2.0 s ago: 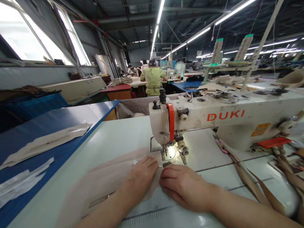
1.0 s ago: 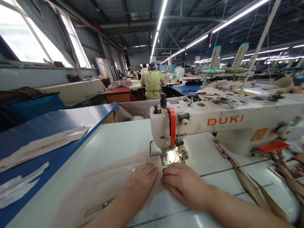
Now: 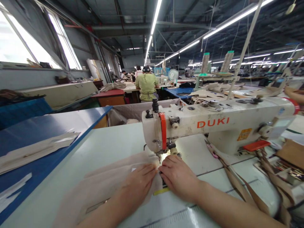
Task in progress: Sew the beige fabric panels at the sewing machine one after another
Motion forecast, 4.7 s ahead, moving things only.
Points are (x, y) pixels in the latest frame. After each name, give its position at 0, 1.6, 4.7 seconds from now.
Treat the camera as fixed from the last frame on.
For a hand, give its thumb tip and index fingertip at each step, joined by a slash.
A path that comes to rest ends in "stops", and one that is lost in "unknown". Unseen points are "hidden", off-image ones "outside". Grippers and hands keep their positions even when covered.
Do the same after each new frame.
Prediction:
beige fabric panel with zipper: (110, 191) (114, 176) hidden
left hand: (149, 176)/(159, 172) (153, 166)/(158, 163) unknown

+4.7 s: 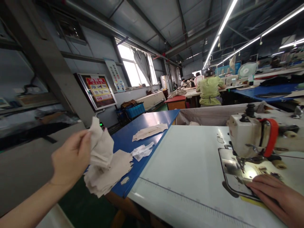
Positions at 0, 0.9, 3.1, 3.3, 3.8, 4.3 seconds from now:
beige fabric panel with zipper: (101, 146) (192, 173) (195, 175) (195, 175) (190, 173) (191, 173)
small white label: hidden hidden (146, 148) (150, 143) (223, 174) (223, 172)
left hand: (88, 137)/(92, 132) (226, 199)/(227, 180) (146, 142)/(146, 144) (151, 140)/(152, 142) (220, 175)/(224, 181) (226, 177)/(231, 183)

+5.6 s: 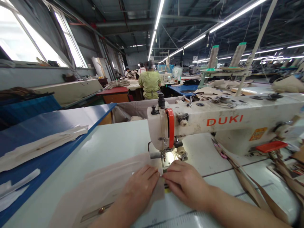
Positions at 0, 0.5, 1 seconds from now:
beige fabric panel with zipper: (109, 196) (108, 196) (118, 182)
small white label: (147, 174) (146, 172) (152, 162)
left hand: (151, 178)/(159, 180) (154, 186)/(161, 172) (160, 172)/(165, 163)
right hand: (167, 181)/(164, 186) (166, 178)/(164, 180) (169, 168)/(168, 169)

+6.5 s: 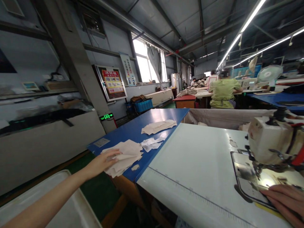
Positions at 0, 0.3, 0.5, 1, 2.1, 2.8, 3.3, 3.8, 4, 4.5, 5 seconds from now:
beige fabric panel with zipper: (121, 155) (115, 134) (131, 118) (202, 184) (206, 176) (206, 176) (206, 176) (206, 176) (206, 176) (202, 172) (201, 173)
small white label: hidden hidden hidden hidden hidden (157, 138) (161, 139) (166, 141) (168, 142) (235, 176) (233, 172)
left hand: (121, 159)/(122, 156) (110, 129)/(117, 128) (133, 126)/(134, 120) (253, 209)/(244, 199) (168, 137)/(168, 137) (158, 138)/(157, 141) unknown

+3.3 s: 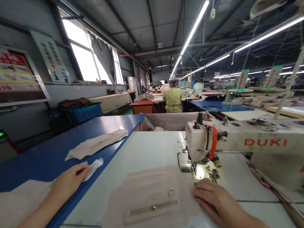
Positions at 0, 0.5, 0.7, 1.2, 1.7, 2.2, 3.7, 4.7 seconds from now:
beige fabric panel with zipper: (153, 200) (153, 200) (153, 200) (151, 198) (150, 199) (151, 194) (156, 188) (159, 179)
small white label: (97, 168) (102, 170) (104, 171) (182, 184) (180, 181) (181, 181) (184, 176) (185, 169)
right hand: (198, 198)/(193, 200) (200, 203)/(193, 202) (201, 203)/(195, 207) (203, 209)/(198, 212) (203, 212)/(198, 214) (204, 214)/(202, 218) (201, 185)/(201, 188) (201, 180)/(200, 181)

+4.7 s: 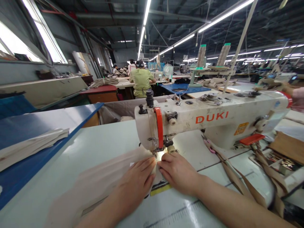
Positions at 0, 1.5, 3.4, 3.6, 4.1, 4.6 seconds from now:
beige fabric panel with zipper: (107, 189) outside hidden hidden hidden hidden
left hand: (152, 173)/(158, 163) outside unknown
right hand: (160, 170)/(160, 171) (160, 182)/(156, 185) unknown

